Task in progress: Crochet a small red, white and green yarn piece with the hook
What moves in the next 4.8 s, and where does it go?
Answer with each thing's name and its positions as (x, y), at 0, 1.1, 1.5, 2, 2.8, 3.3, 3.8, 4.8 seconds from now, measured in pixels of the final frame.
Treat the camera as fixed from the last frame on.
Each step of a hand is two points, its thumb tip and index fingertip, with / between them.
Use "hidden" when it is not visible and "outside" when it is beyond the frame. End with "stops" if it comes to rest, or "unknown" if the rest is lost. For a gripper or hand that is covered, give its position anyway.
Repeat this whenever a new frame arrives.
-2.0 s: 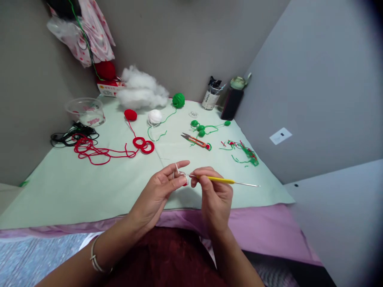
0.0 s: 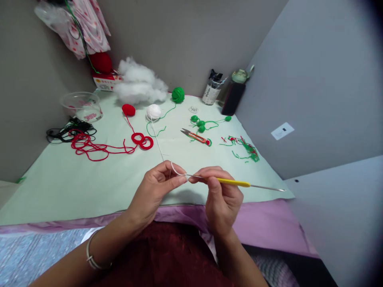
yellow-handled crochet hook: (235, 183) (219, 188) (232, 171) (221, 173) (211, 176) (208, 172) (207, 176) (228, 230)
small red and white crochet piece: (185, 179) (187, 181) (220, 184) (208, 194) (191, 193) (196, 196) (194, 201) (198, 195)
green yarn strand: (155, 125) (155, 125) (155, 125) (165, 115) (183, 139) (182, 141) (168, 145) (188, 145)
white yarn strand: (159, 148) (158, 148) (150, 154) (145, 158) stops
left hand: (188, 176)/(182, 178) (193, 180)/(184, 155) (141, 146)/(137, 152) (164, 127)/(162, 124) (189, 178)/(182, 185) (190, 169)/(194, 158) (195, 171)/(202, 171) (200, 185)/(202, 163)
right hand: (209, 176)/(200, 176) (193, 181)/(190, 179) (225, 171)/(220, 171) (212, 178)/(207, 181) (193, 179)/(187, 174) (194, 179)/(191, 180) (193, 184)/(191, 186) (207, 193)/(203, 192)

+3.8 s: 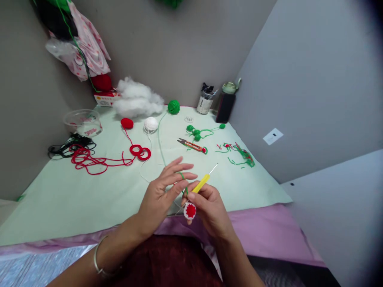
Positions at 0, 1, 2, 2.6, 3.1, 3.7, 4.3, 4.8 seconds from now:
yellow-handled crochet hook: (201, 184) (219, 237) (219, 197) (217, 194) (226, 183) (224, 181) (235, 197) (235, 203)
small red and white crochet piece: (190, 210) (192, 203) (188, 196) (185, 199) (181, 197) (188, 194) stops
green yarn strand: (163, 157) (181, 156) (175, 153) stops
left hand: (189, 180)/(196, 180) (193, 194)/(196, 172) (192, 189)/(186, 165) (192, 190)/(190, 171) (190, 188)/(193, 173) (190, 192)/(190, 172) (191, 191)/(190, 175) (191, 192)/(189, 175)
right hand: (188, 193)/(187, 195) (200, 201)/(195, 200) (194, 190)/(187, 185) (196, 188)/(190, 187) (210, 181)/(202, 184) (209, 179)/(201, 184) (210, 191)/(200, 193) (206, 193)/(197, 193)

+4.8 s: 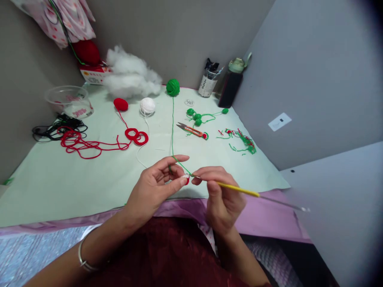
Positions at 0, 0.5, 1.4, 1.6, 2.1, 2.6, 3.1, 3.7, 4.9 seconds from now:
yellow-handled crochet hook: (239, 190) (235, 176) (236, 174) (236, 174) (238, 186) (228, 178) (215, 175) (216, 169) (218, 173)
small red and white crochet piece: (186, 180) (183, 180) (183, 180) (183, 181) (183, 177) (189, 179) (188, 176) (195, 179) (190, 175)
right hand: (207, 179)/(198, 178) (213, 172)/(203, 172) (214, 173)/(205, 177) (215, 173)/(205, 177) (208, 178)/(197, 179) (203, 173)/(195, 176) (192, 174)/(190, 174) (197, 174)/(200, 172) (191, 171)/(197, 171)

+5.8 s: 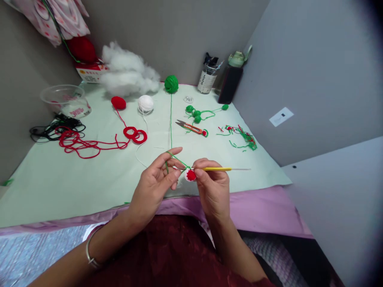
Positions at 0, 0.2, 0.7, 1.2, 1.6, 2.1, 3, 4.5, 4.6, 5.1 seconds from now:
yellow-handled crochet hook: (217, 169) (219, 172) (218, 169) (217, 169) (215, 171) (213, 171) (223, 191) (198, 211) (207, 209) (222, 169)
small red and white crochet piece: (190, 175) (191, 177) (192, 177) (188, 177) (181, 171) (181, 173) (184, 174) (182, 175) stops
left hand: (182, 168)/(182, 150) (186, 171)/(187, 151) (180, 170)/(185, 158) (175, 165)/(182, 156) (175, 167)/(181, 158) (174, 165)/(179, 159) (186, 173)/(183, 157) (186, 173)/(183, 149) (186, 173)/(188, 155) (185, 174)/(186, 154)
right hand: (193, 169)/(197, 168) (193, 171)/(198, 170) (196, 170)/(200, 171) (195, 171)/(198, 172) (189, 170)/(192, 170) (187, 169)/(188, 168) (191, 176)/(190, 174) (185, 186)/(180, 175) (188, 185)/(182, 176) (211, 167)/(198, 171)

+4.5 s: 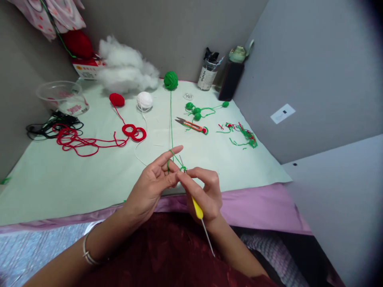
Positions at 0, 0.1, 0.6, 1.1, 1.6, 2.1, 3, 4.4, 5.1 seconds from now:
yellow-handled crochet hook: (197, 209) (207, 207) (222, 167) (198, 201) (228, 171) (229, 171) (222, 185) (222, 201) (214, 218)
left hand: (185, 171)/(182, 147) (186, 171)/(188, 152) (185, 172)/(186, 152) (186, 167)/(189, 156) (183, 168)/(182, 163) (185, 169)/(181, 167) (189, 172)/(187, 151) (186, 170)/(183, 150) (188, 171)/(184, 149)
right hand: (184, 184)/(179, 173) (188, 183)/(181, 174) (211, 165)/(198, 169) (185, 178)/(178, 171) (210, 166)/(201, 166) (209, 167)/(200, 167) (193, 174)/(188, 171) (196, 184)/(186, 177) (192, 185)/(186, 178)

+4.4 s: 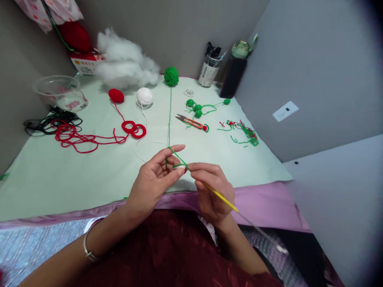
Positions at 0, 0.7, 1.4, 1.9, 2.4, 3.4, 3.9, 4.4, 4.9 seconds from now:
yellow-handled crochet hook: (224, 199) (216, 216) (225, 190) (222, 180) (220, 170) (235, 183) (232, 192) (209, 204) (221, 173)
left hand: (187, 167)/(184, 147) (188, 168)/(185, 146) (186, 165)/(190, 153) (188, 168)/(187, 150) (190, 170)/(190, 152) (186, 166)/(187, 155) (185, 166)/(184, 149) (189, 169)/(184, 149) (188, 168)/(190, 152)
right hand: (197, 181)/(187, 175) (192, 183)/(187, 175) (197, 177)/(189, 171) (192, 173)/(185, 168) (198, 166)/(191, 165) (205, 176)/(194, 173) (201, 179)/(191, 175) (187, 179)/(180, 172) (199, 166)/(190, 166)

